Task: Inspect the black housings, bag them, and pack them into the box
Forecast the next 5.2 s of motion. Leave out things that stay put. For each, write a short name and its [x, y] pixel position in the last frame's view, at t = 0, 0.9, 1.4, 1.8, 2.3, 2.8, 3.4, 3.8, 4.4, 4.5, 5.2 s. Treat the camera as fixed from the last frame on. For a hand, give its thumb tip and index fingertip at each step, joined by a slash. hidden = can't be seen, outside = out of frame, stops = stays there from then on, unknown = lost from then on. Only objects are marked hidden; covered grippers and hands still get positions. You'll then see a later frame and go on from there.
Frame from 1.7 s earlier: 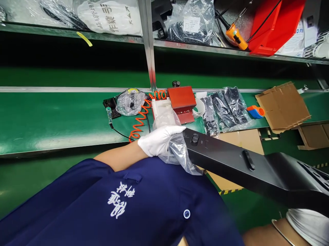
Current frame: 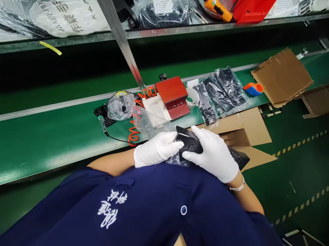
long black plastic housing: [198, 145] [197, 147] [193, 145] [195, 145] [192, 144] [203, 146] [202, 148] [192, 146] [199, 154] [199, 153] [202, 156]
clear plastic bag: [154, 128] [154, 128] [153, 128] [153, 128] [155, 128] [153, 131] [152, 133] [149, 131] [147, 132] [149, 132] [158, 128]
left hand: [184, 143]/[189, 146] [184, 141]/[190, 142] [182, 141]/[188, 141] [184, 143]/[188, 145] [184, 146]/[184, 151] [179, 135]/[175, 139] [182, 139]/[183, 142] [184, 147]/[185, 151] [183, 140]/[174, 142] [185, 138]/[173, 140] [186, 131]/[177, 133]
right hand: [181, 151]/[190, 127] [187, 150]/[190, 140] [188, 149]/[188, 152] [181, 151]/[189, 130] [182, 152]/[186, 132] [198, 155]/[197, 148] [195, 149]/[197, 135] [181, 150]/[186, 144] [202, 155]/[201, 149] [203, 156]/[202, 152] [211, 159]/[208, 160]

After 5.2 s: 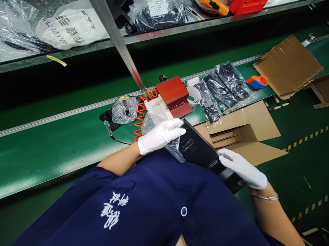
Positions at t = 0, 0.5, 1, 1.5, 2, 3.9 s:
long black plastic housing: [207, 154] [207, 152] [206, 150] [228, 147] [231, 148] [238, 151]
clear plastic bag: [160, 130] [162, 121] [165, 120] [194, 125] [192, 122] [185, 117]
left hand: [189, 131]/[179, 133] [186, 135]/[177, 135] [182, 140]/[179, 138] [184, 150]/[176, 161] [183, 151]/[178, 151] [169, 141]/[178, 133]
right hand: [217, 157]/[214, 158] [219, 163]/[218, 161] [222, 165]/[221, 161] [236, 158]/[235, 159] [236, 158]/[241, 159] [258, 171]/[244, 168]

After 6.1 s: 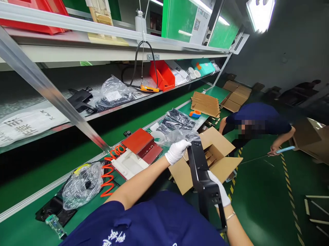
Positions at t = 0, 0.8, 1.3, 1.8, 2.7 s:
long black plastic housing: [202, 174] [195, 175] [186, 158] [185, 164] [189, 187]
clear plastic bag: [177, 137] [184, 140] [181, 137] [186, 144] [189, 181]
left hand: [184, 147]/[191, 146] [185, 153]/[190, 154] [194, 178]/[196, 182] [180, 162]/[181, 163] [190, 173]/[186, 178]
right hand: [205, 172]/[199, 170] [194, 168]/[201, 158] [191, 156]/[188, 154] [188, 161]/[187, 160] [197, 178]/[196, 190]

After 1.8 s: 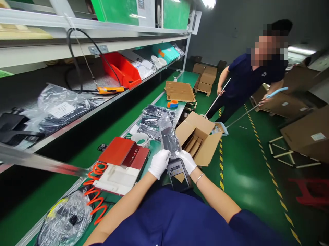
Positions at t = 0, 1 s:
long black plastic housing: [174, 156] [181, 175]
clear plastic bag: [169, 137] [180, 170]
left hand: [169, 156]/[170, 156] [179, 163]/[177, 169]
right hand: [175, 152]/[175, 151] [186, 165]/[189, 175]

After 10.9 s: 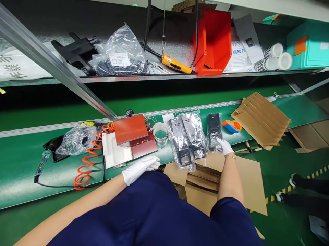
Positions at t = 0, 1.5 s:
left hand: [159, 158]/[159, 160] [168, 168]/[168, 170]

